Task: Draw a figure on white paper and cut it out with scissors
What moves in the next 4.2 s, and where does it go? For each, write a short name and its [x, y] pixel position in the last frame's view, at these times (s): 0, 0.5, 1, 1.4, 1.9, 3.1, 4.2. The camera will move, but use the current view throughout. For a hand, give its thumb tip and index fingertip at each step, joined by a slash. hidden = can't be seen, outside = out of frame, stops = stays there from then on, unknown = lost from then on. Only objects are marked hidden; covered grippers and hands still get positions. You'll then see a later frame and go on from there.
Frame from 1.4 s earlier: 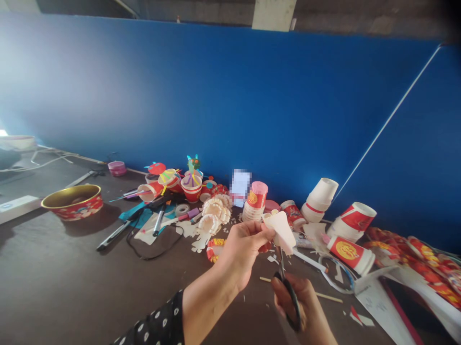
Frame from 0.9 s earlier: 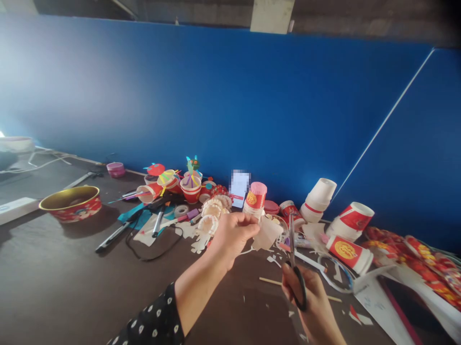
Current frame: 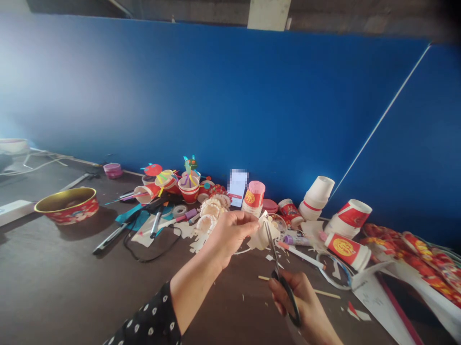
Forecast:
black-handled scissors: [277, 270] [276, 272] [279, 270] [279, 268] [280, 267] [274, 275] [291, 266]
white paper cutout: [264, 232] [263, 239] [269, 248] [269, 248] [269, 248] [254, 256] [260, 275]
left hand: [262, 224]/[261, 225] [264, 228]/[264, 232] [271, 238]/[271, 240] [271, 238]/[272, 242] [270, 236]/[271, 240] [261, 244]/[260, 242] [272, 264]/[273, 263]
right hand: [266, 278]/[278, 304] [263, 280]/[277, 303] [269, 276]/[278, 302] [270, 275]/[281, 305] [272, 274]/[282, 302] [269, 283]/[285, 309] [273, 272]/[278, 289]

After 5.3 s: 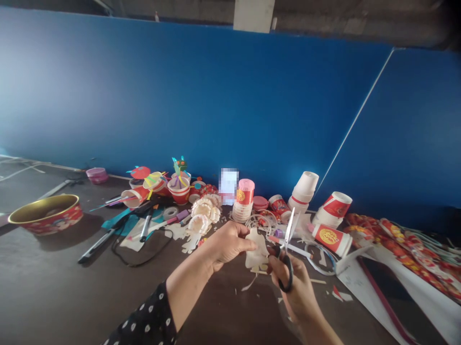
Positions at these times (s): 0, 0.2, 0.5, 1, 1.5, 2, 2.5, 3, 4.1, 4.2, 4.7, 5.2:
black-handled scissors: [285, 250] [284, 252] [290, 250] [286, 254] [290, 254] [285, 255] [283, 256] [281, 256] [263, 266] [263, 266] [265, 270] [268, 267]
white paper cutout: [256, 251] [255, 250] [252, 245] [258, 254] [262, 251] [257, 257] [259, 259] [259, 273] [264, 234] [265, 234] [260, 231] [266, 234]
left hand: [260, 247]/[251, 246] [258, 244]/[251, 247] [254, 240]/[249, 241] [264, 252]/[254, 254] [268, 258]/[264, 255] [266, 247]/[263, 251] [263, 248]/[262, 243] [262, 260]/[261, 262] [256, 233]/[253, 232] [257, 232]/[254, 232] [254, 229]/[251, 232] [261, 231]/[256, 235]
right hand: [267, 259]/[265, 257] [266, 259]/[269, 268] [275, 251]/[271, 248] [270, 256]/[268, 265] [272, 254]/[274, 265] [270, 258]/[268, 266] [268, 257]/[269, 268] [264, 265]/[268, 270] [256, 270]/[253, 285] [255, 273]/[253, 289] [260, 276]/[256, 293] [262, 272]/[261, 291]

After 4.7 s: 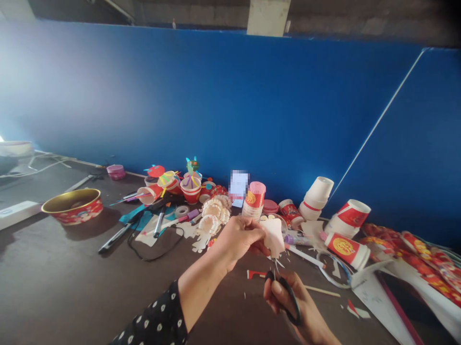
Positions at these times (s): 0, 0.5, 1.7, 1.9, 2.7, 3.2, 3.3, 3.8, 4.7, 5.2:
black-handled scissors: [277, 277] [280, 274] [278, 268] [277, 266] [276, 267] [276, 266] [276, 267] [275, 266] [273, 267] [281, 264]
right hand: [273, 283]/[268, 300] [275, 278]/[272, 298] [271, 275]/[274, 296] [266, 277]/[276, 294] [264, 276]/[280, 296] [264, 275]/[278, 295] [263, 274]/[280, 296] [262, 276]/[280, 295] [262, 281]/[277, 298] [268, 274]/[280, 294]

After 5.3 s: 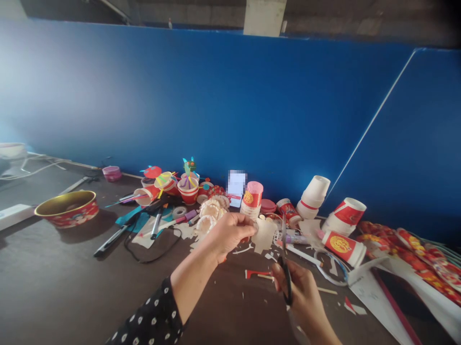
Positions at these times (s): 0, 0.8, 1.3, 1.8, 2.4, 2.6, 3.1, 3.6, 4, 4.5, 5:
black-handled scissors: [285, 261] [293, 261] [297, 260] [296, 259] [302, 260] [299, 260] [298, 259] [276, 264] [270, 268] [276, 268] [278, 267]
white paper cutout: [264, 234] [273, 253] [269, 264] [277, 243] [277, 244] [274, 247] [267, 229] [257, 212] [261, 217] [270, 226] [274, 228]
left hand: [256, 230]/[256, 232] [271, 249]/[268, 253] [272, 254]/[269, 258] [271, 243]/[266, 240] [271, 240]/[270, 247] [269, 238]/[268, 241] [261, 229]/[258, 233] [253, 216]/[247, 220] [258, 221]/[256, 225] [266, 230]/[264, 233] [269, 233]/[267, 237]
right hand: [271, 266]/[280, 288] [276, 263]/[279, 275] [282, 262]/[284, 274] [280, 261]/[281, 276] [285, 260]/[285, 267] [281, 262]/[281, 268] [282, 260]/[285, 275] [266, 271]/[266, 289] [261, 278]/[266, 298] [268, 276]/[265, 295] [269, 275]/[269, 295]

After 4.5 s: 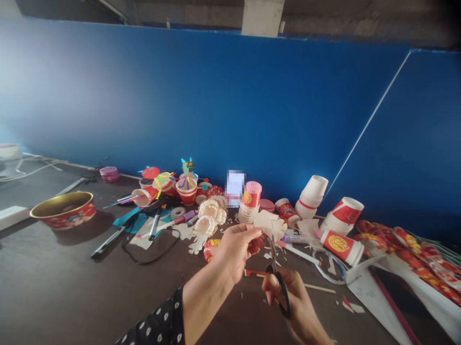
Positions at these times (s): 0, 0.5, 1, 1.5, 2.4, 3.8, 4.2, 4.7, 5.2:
left hand: [265, 230]/[262, 233] [268, 232]/[265, 236] [269, 233]/[265, 239] [268, 235]/[265, 241] [269, 235]/[266, 240] [266, 233]/[258, 240] [264, 232]/[256, 239] [262, 232]/[255, 235] [259, 231]/[252, 233]
right hand: [266, 276]/[264, 295] [268, 275]/[268, 294] [272, 276]/[271, 296] [270, 275]/[272, 294] [275, 278]/[276, 296] [272, 275]/[281, 298] [271, 277]/[279, 298] [271, 281]/[280, 301] [267, 284]/[277, 303]

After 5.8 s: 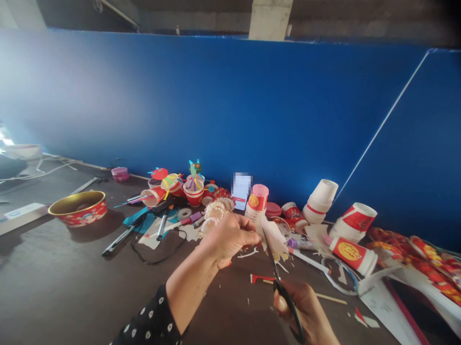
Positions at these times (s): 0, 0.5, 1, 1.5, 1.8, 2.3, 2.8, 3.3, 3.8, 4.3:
right hand: [273, 296]/[285, 318] [272, 299]/[284, 319] [268, 298]/[282, 319] [271, 302]/[282, 320] [270, 299]/[283, 318] [272, 303]/[282, 320] [275, 299]/[277, 319] [289, 303]/[282, 326] [283, 303]/[279, 323] [279, 302]/[283, 322]

